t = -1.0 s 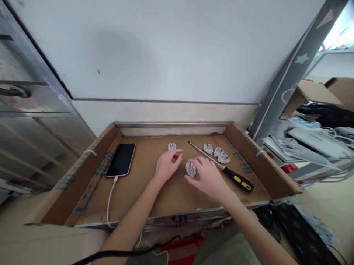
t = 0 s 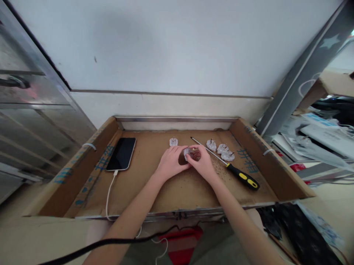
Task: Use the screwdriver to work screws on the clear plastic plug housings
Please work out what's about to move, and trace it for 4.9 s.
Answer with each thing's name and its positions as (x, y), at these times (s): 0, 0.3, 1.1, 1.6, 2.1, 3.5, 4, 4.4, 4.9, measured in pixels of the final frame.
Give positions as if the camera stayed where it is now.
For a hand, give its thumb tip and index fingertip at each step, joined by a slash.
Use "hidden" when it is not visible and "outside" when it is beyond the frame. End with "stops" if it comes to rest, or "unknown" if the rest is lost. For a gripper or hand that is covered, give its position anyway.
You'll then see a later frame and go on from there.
white plug body: (187, 153) (187, 152) (196, 155) (196, 161) stops
clear plastic plug housing: (194, 152) (194, 151) (204, 142) (196, 142) (192, 147) (198, 150) (199, 151) stops
left hand: (190, 163)/(189, 149) (190, 161)/(188, 147) (203, 165)/(197, 149) (200, 163)/(193, 149) (191, 153)/(191, 151) (183, 153)/(184, 151) (182, 154)/(185, 155) (183, 154)/(183, 155) (182, 152)/(184, 150)
right hand: (189, 152)/(190, 148) (189, 151)/(190, 146) (206, 141)/(205, 139) (200, 145)/(199, 142) (195, 148)/(193, 146) (201, 146)/(202, 145) (200, 148)/(204, 148) (201, 151)/(205, 150) (199, 152)/(204, 150)

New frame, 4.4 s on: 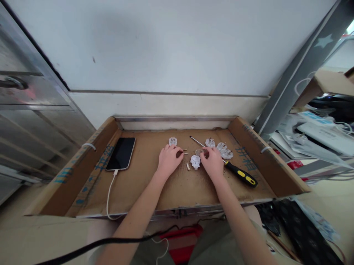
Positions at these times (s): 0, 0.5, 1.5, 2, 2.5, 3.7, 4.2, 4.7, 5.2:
black and yellow screwdriver: (228, 165) (228, 165) (228, 165) (254, 158) (270, 160) (258, 150) (257, 149) (246, 143) (248, 142)
clear plastic plug housing: (199, 152) (196, 152) (200, 165) (201, 164) (202, 166) stops
left hand: (183, 153)/(183, 154) (182, 151)/(183, 149) (197, 161)/(196, 158) (201, 167)/(200, 167) (203, 168)/(202, 168) stops
right hand: (200, 150)/(204, 149) (199, 151)/(203, 149) (216, 170)/(216, 161) (272, 163)/(277, 155) outside/(323, 153) (304, 112)/(300, 127) (305, 112)/(300, 126) (316, 99)/(274, 125) (318, 117)/(269, 114)

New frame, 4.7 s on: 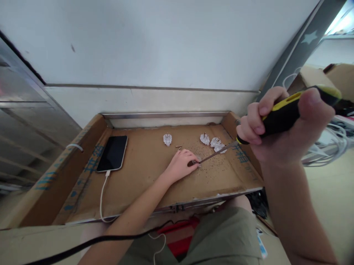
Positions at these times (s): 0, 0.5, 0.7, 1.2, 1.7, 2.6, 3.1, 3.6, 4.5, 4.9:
black and yellow screwdriver: (244, 137) (245, 135) (234, 124) (237, 122) (237, 131) (251, 144) (244, 144) (243, 142) (223, 128) (218, 124)
right hand: (316, 89)/(270, 118) (314, 108)/(266, 107) (271, 77)/(247, 95) (295, 68)/(251, 100) (318, 78)/(251, 101) (346, 110)/(271, 129) (324, 119)/(262, 130) (327, 103)/(260, 124) (278, 69)/(229, 108) (263, 54)/(217, 108)

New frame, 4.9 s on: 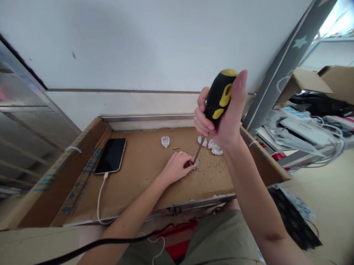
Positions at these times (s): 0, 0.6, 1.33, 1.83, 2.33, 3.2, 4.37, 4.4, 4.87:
black and yellow screwdriver: (208, 127) (207, 126) (214, 128) (213, 125) (214, 131) (219, 125) (230, 130) (230, 130) (225, 126)
right hand: (244, 63)/(208, 111) (221, 83)/(203, 91) (234, 76)/(218, 108) (225, 81)/(209, 108) (226, 103)/(234, 90) (216, 96)/(234, 86) unknown

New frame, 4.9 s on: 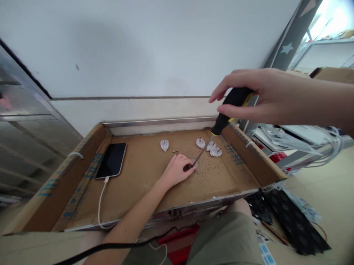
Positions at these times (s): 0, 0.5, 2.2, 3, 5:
black and yellow screwdriver: (216, 130) (216, 131) hidden (225, 136) (224, 135)
right hand: (220, 113)/(216, 107) (228, 124)/(215, 106) unknown

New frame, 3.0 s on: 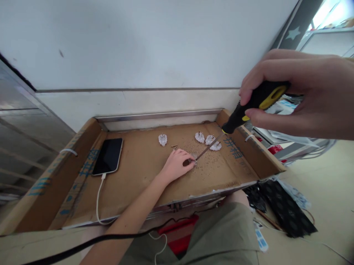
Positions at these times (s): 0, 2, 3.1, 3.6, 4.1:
left hand: (195, 163)/(195, 163) (196, 164)/(195, 162) (195, 163)/(195, 161) (195, 162)/(194, 161) (186, 151)/(186, 149)
right hand: (246, 114)/(242, 102) (240, 113)/(233, 98) (261, 123)/(248, 100) (249, 129)/(233, 108) (270, 104)/(255, 107)

